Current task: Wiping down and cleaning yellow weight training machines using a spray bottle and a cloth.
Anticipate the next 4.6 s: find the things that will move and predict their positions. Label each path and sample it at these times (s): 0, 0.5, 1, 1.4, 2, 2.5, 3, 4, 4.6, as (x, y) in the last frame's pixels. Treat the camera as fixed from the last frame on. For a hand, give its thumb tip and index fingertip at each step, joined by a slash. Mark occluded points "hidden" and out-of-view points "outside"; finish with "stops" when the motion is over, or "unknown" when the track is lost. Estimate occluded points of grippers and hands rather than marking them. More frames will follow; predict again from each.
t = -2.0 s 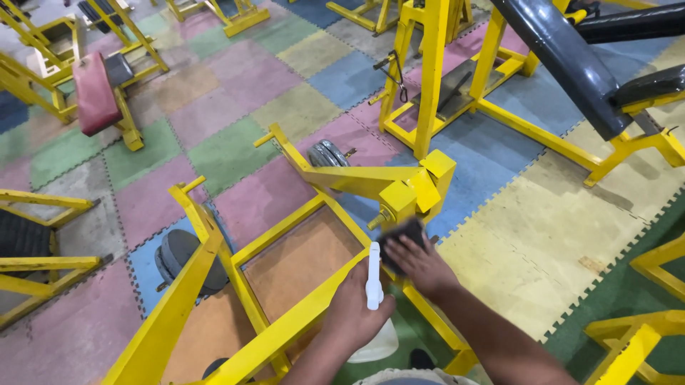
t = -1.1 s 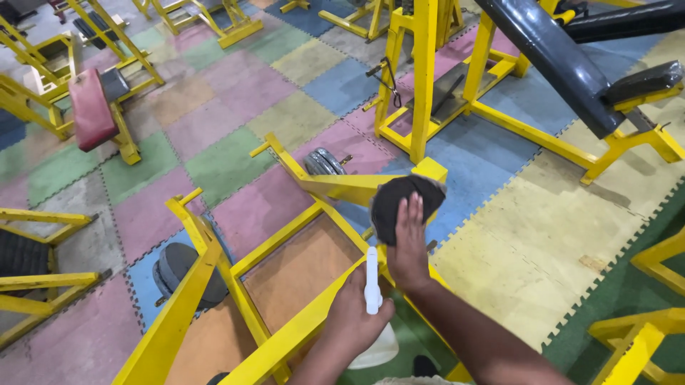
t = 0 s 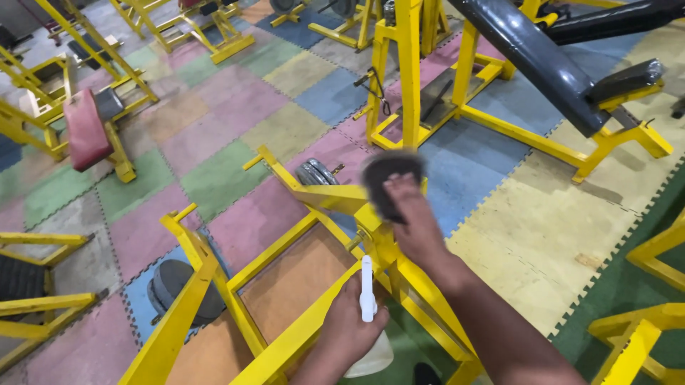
white spray bottle: (367, 317) (366, 313) (378, 310) (375, 302) (385, 289) (388, 277) (386, 280) (337, 326) outside
dark round cleaning cloth: (392, 182) (405, 222) (452, 231) (425, 205) (430, 198) (421, 180) (396, 177) (375, 209) (297, 338)
left hand: (383, 311)/(369, 275) (381, 306)/(364, 268) (392, 305)/(377, 272) (390, 297)/(376, 265) (399, 284)/(378, 250) (401, 272)/(380, 236) (398, 273)/(379, 240) (346, 323)/(329, 288) outside/(261, 376)
right hand: (409, 217)/(400, 181) (407, 260)/(405, 222) (444, 239)/(445, 227) (420, 237)/(423, 200) (431, 203)/(419, 193) (434, 188)/(427, 172) (401, 203)/(380, 189) (381, 243)/(356, 223) (310, 334)/(290, 327)

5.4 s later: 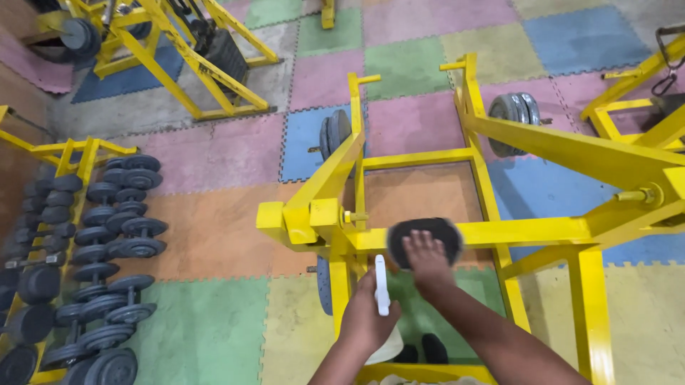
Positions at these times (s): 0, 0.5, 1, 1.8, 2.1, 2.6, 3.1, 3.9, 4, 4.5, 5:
white spray bottle: (382, 307) (450, 288) (436, 291) (377, 318) (369, 315) (336, 343) (334, 362) (313, 374) (314, 370) (325, 351) (317, 350)
dark round cleaning cloth: (424, 242) (476, 227) (556, 232) (394, 234) (397, 238) (389, 292) (369, 308) (342, 331) (345, 331) (340, 297) (334, 302)
left hand: (395, 307)/(382, 270) (459, 290)/(448, 262) (448, 291)/(433, 262) (385, 315)/(361, 287) (378, 309)/(354, 283) (342, 338)/(318, 314) (344, 362)/(323, 330) (319, 379)/(310, 339) (321, 377)/(311, 337) (333, 360)/(315, 323) (326, 358)/(310, 320)
right hand: (421, 267)/(409, 239) (478, 252)/(457, 224) (528, 248)/(539, 212) (373, 253)/(370, 222) (403, 262)/(381, 247) (401, 293)/(383, 285) (377, 305)/(359, 300) (346, 322)/(333, 314) (346, 319)/(335, 312) (348, 289)/(338, 290) (337, 292)/(324, 293)

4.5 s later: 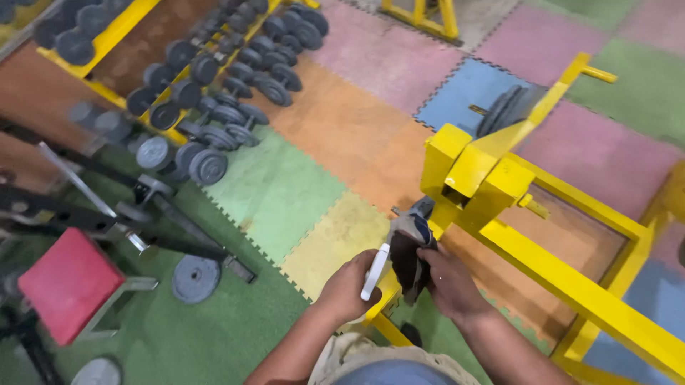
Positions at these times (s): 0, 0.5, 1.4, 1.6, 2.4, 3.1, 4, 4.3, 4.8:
white spray bottle: (371, 283) (364, 278) (333, 265) (340, 271) (335, 244) (356, 245) (381, 246) (383, 229) (382, 246)
dark round cleaning cloth: (410, 253) (401, 253) (368, 271) (369, 272) (383, 280) (325, 320) (403, 300) (443, 264) (386, 331)
left hand: (374, 296)/(378, 257) (368, 289)/(374, 251) (324, 277)/(350, 251) (330, 282)/(354, 257) (327, 252)/(348, 236) (358, 257)/(368, 250) (383, 258)/(406, 248) (389, 243)/(411, 232) (378, 258)/(405, 251)
right hand: (422, 254)/(411, 246) (411, 248)/(398, 239) (372, 273)/(379, 263) (376, 274)/(384, 262) (392, 282)/(404, 274) (328, 327)/(340, 325) (393, 300)/(408, 302) (427, 254)/(456, 255) (366, 311)/(393, 321)

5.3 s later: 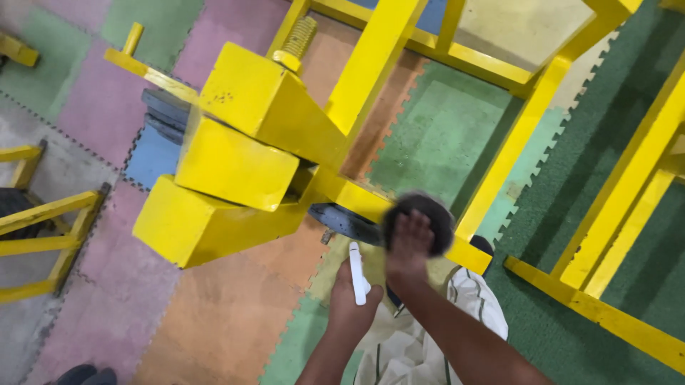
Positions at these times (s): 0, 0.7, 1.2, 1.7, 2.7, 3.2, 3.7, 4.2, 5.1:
white spray bottle: (361, 293) (369, 284) (364, 285) (373, 280) (410, 245) (410, 251) (395, 259) (389, 263) (404, 269)
dark round cleaning cloth: (418, 225) (459, 243) (377, 192) (458, 230) (442, 199) (423, 207) (371, 192) (429, 219) (464, 219)
left hand: (378, 290)/(359, 256) (386, 282)/(368, 249) (381, 282)/(360, 249) (388, 277)/(369, 244) (424, 237)/(411, 217) (417, 236)/(407, 229) (406, 244)/(382, 225) (401, 251)/(380, 229) (416, 262)/(397, 230)
right hand: (394, 243)/(404, 215) (458, 276)/(436, 248) (369, 225)/(352, 196) (455, 263)/(436, 235) (445, 197)/(445, 214) (435, 209)/(429, 215) (380, 205)/(367, 190) (432, 251)/(412, 230) (455, 247)/(447, 218)

